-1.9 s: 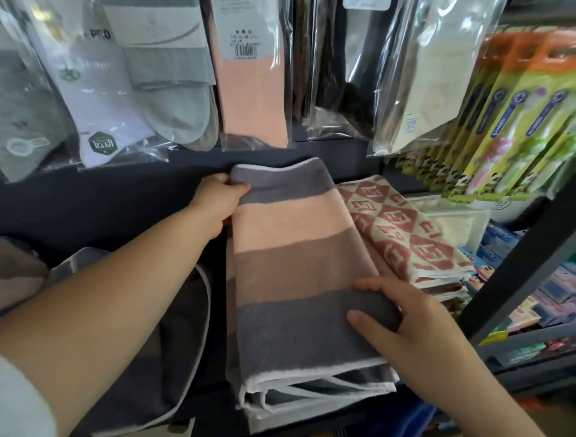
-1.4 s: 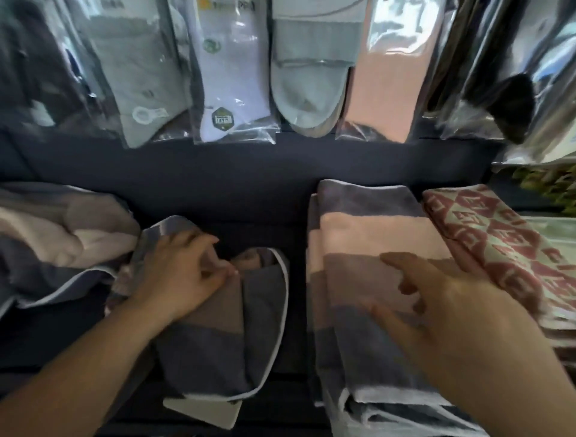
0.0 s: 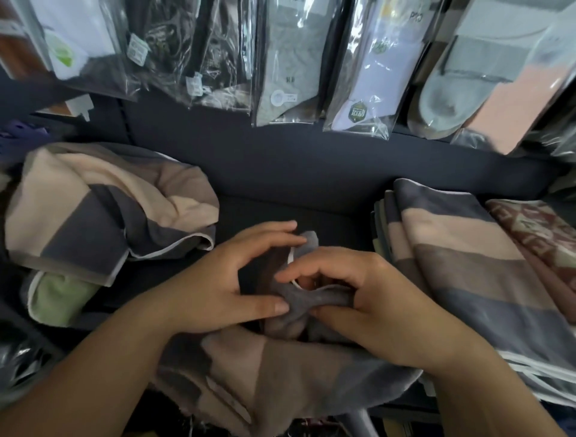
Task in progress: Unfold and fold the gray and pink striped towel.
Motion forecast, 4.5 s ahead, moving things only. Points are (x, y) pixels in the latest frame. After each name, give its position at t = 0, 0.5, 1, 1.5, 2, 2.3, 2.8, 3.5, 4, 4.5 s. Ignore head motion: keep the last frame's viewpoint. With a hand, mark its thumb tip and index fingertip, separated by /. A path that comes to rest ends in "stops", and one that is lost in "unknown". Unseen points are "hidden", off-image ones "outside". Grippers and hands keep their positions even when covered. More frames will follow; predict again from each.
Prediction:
gray and pink striped towel: (284, 360) (327, 396) outside outside outside outside (199, 274) (235, 280) (229, 271) (207, 259)
left hand: (286, 306)/(303, 238) (286, 320)/(263, 314) (242, 378)/(248, 368) (65, 336)/(89, 363) (92, 288)/(78, 302) (118, 246)/(111, 252) (132, 134)/(118, 133) (254, 250)/(244, 219) (230, 258)/(225, 221) (237, 239)/(234, 214)
right hand: (321, 307)/(282, 280) (331, 314)/(335, 321) (386, 380)/(396, 390) outside (361, 358)/(360, 368) (354, 304)/(358, 307) (318, 172)/(323, 179) (295, 262)/(320, 236) (298, 248)/(318, 227) (244, 240)/(258, 216)

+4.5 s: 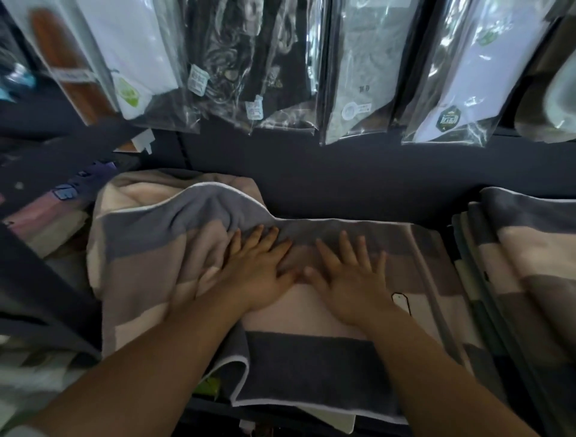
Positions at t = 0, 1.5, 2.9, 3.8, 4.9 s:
gray and pink striped towel: (279, 302) (286, 304) (336, 317) (324, 318) (328, 308)
left hand: (299, 265)/(292, 235) (172, 191)/(186, 180) (245, 370)/(246, 366) (283, 294)/(269, 270) (279, 223)/(278, 217)
right hand: (307, 267)/(319, 238) (306, 276)/(318, 247) (437, 311)/(431, 308) (360, 294)/(353, 279) (392, 272)/(401, 264)

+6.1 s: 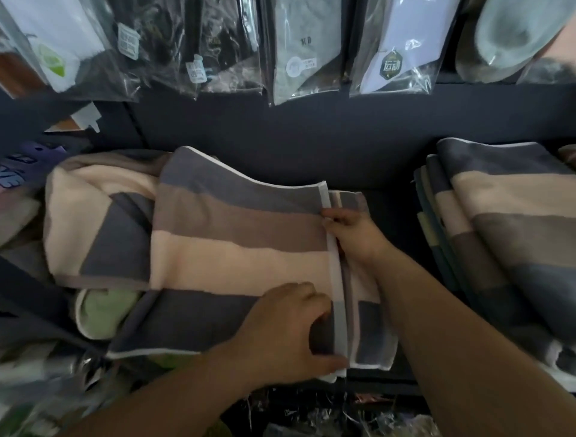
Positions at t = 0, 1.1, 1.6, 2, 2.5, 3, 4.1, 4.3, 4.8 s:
gray and pink striped towel: (248, 257) (273, 261) (289, 266) (291, 264) (301, 278) (307, 287) (304, 260) (305, 239) (303, 279)
left hand: (346, 365)/(322, 323) (359, 358)/(359, 351) (387, 348)/(382, 345) (366, 323)/(368, 311) (310, 306)/(291, 255) (276, 237)/(256, 202) (222, 163)/(222, 165) (218, 142)/(214, 139) (187, 290)/(196, 272)
right hand: (326, 222)/(323, 212) (365, 237)/(366, 217) (386, 206)/(379, 193) (388, 231)/(386, 228) (308, 271)/(325, 228) (323, 288)/(338, 241) (372, 184)/(373, 181) (387, 157)/(388, 158) (423, 288)/(421, 278)

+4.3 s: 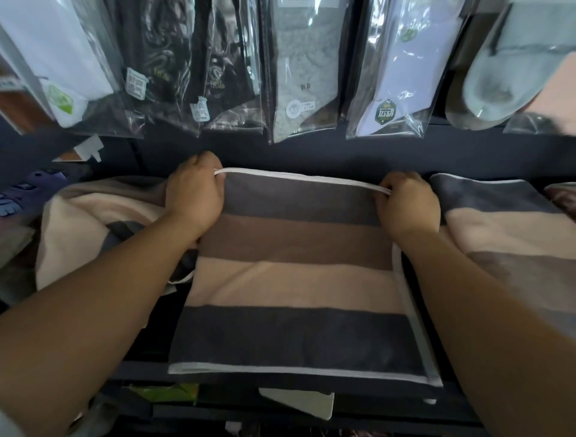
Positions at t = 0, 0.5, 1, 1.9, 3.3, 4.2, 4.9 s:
gray and pink striped towel: (301, 270) (299, 318) (297, 321) (300, 327) (301, 329) (304, 321) (292, 329)
left hand: (217, 173)/(214, 170) (180, 328)/(191, 308) (194, 359)/(199, 344) (210, 366)/(207, 332) (222, 375)/(200, 374) (263, 320)/(240, 263) (235, 324)/(208, 269)
right hand: (382, 191)/(383, 192) (419, 328)/(417, 319) (401, 370)/(401, 357) (392, 360)/(374, 343) (390, 337)/(415, 375) (340, 299)/(372, 259) (333, 312)/(343, 257)

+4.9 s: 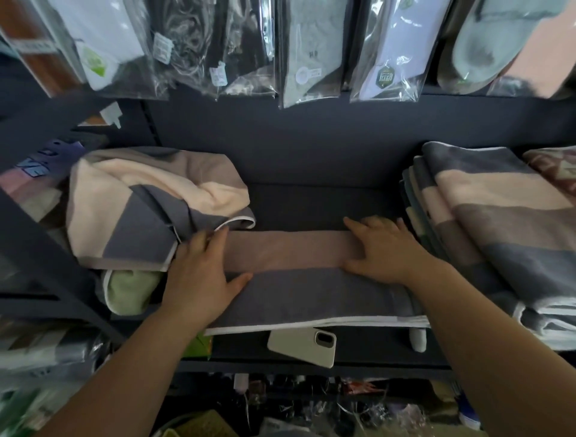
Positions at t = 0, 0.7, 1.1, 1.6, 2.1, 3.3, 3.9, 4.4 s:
gray and pink striped towel: (301, 278) (307, 308) (309, 310) (362, 269) (523, 279) outside (572, 235) outside
left hand: (251, 273)/(224, 227) (277, 271)/(268, 264) (306, 244)/(291, 241) (341, 199)/(346, 172) (401, 151)/(401, 126) (486, 156)/(490, 106) (464, 160)/(449, 124) (475, 148)/(472, 144)
right hand: (338, 262)/(346, 216) (297, 295)/(296, 254) (304, 322)/(303, 272) (361, 293)/(397, 230) (565, 312)/(541, 264) outside outside outside

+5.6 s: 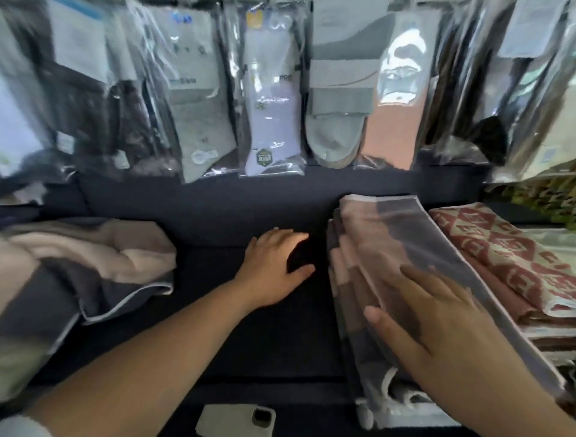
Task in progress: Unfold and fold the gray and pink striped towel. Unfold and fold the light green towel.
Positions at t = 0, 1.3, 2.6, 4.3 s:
gray and pink striped towel: (76, 275) (20, 263) (162, 271) (46, 372)
light green towel: outside outside (98, 272) (89, 254)
left hand: (312, 263)/(306, 231) (17, 285)/(33, 283) (54, 242)/(72, 211) (45, 227)/(21, 234)
right hand: (371, 306)/(378, 278) (201, 247)/(197, 259) (243, 255)/(255, 253) (268, 232)/(287, 241)

